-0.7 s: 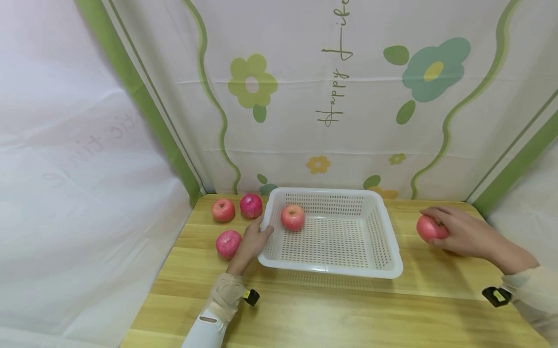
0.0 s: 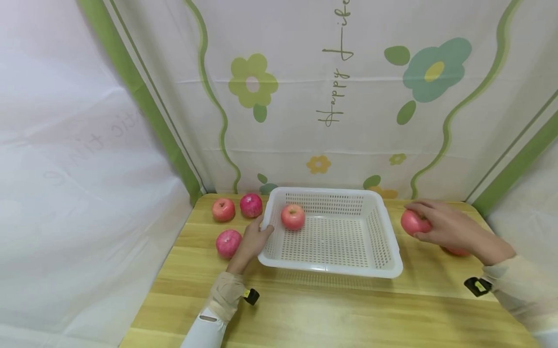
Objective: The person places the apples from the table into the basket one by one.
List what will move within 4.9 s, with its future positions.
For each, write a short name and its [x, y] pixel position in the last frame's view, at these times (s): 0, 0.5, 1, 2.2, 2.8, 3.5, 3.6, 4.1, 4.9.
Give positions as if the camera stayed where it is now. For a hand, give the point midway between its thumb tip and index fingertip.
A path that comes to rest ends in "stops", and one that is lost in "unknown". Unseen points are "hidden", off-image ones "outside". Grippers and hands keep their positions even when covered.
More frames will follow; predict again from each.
pinkish-red apple: [415, 222] [408, 218] [399, 214] [381, 210] [371, 210] [357, 210] [355, 211] [347, 213] [335, 220]
right hand: [412, 223] [405, 220] [396, 216] [377, 211] [368, 211] [354, 212] [352, 212] [344, 215] [332, 224]

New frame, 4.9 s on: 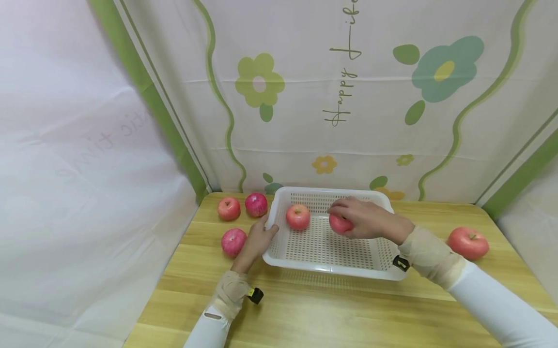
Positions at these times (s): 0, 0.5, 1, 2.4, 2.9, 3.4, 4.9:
pinkish-red apple: [341, 221] [333, 227] [326, 229] [307, 235] [303, 238] [298, 239] [294, 246]
right hand: [338, 225] [330, 230] [322, 233] [302, 240] [299, 241] [294, 242] [291, 251]

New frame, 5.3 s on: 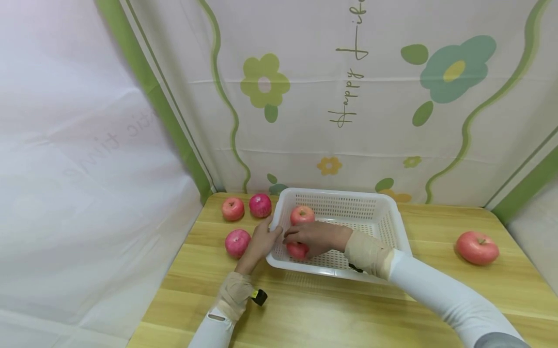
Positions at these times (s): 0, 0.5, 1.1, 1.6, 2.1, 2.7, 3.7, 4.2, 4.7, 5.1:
right hand: [295, 253] [295, 252] [297, 251] [306, 248] [318, 245] [333, 240] [361, 237] [378, 231] [401, 227] [414, 226]

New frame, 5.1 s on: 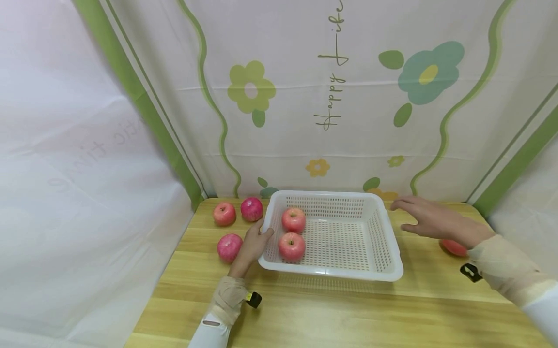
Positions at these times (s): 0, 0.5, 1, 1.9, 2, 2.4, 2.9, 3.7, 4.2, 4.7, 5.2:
right hand: [399, 222] [413, 219] [424, 217] [442, 225] [443, 226] [447, 231] [450, 236] stops

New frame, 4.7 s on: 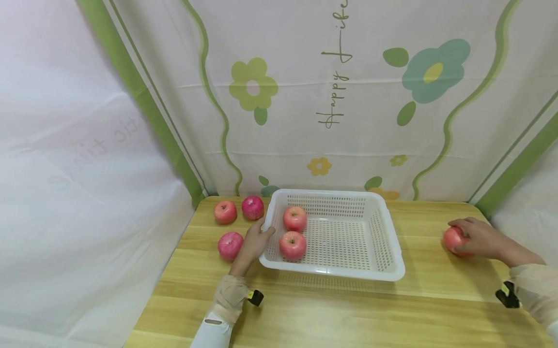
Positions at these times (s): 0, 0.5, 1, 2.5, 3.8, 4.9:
pinkish-red apple: [457, 240] [456, 239] [453, 233] [429, 220] [402, 209] [381, 201]
right hand: [457, 238] [456, 237] [450, 231] [426, 222] [399, 210] [377, 203]

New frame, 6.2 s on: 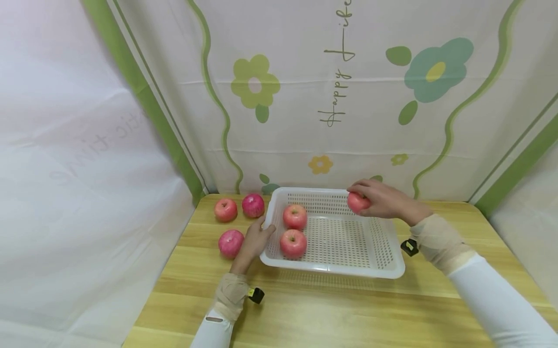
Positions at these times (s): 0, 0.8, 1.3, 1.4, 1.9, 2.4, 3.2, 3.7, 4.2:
pinkish-red apple: [358, 201] [341, 206] [333, 208] [332, 209] [328, 212] [323, 215] [319, 220] stops
right hand: [356, 201] [338, 206] [330, 212] [328, 212] [324, 214] [320, 218] [315, 223] stops

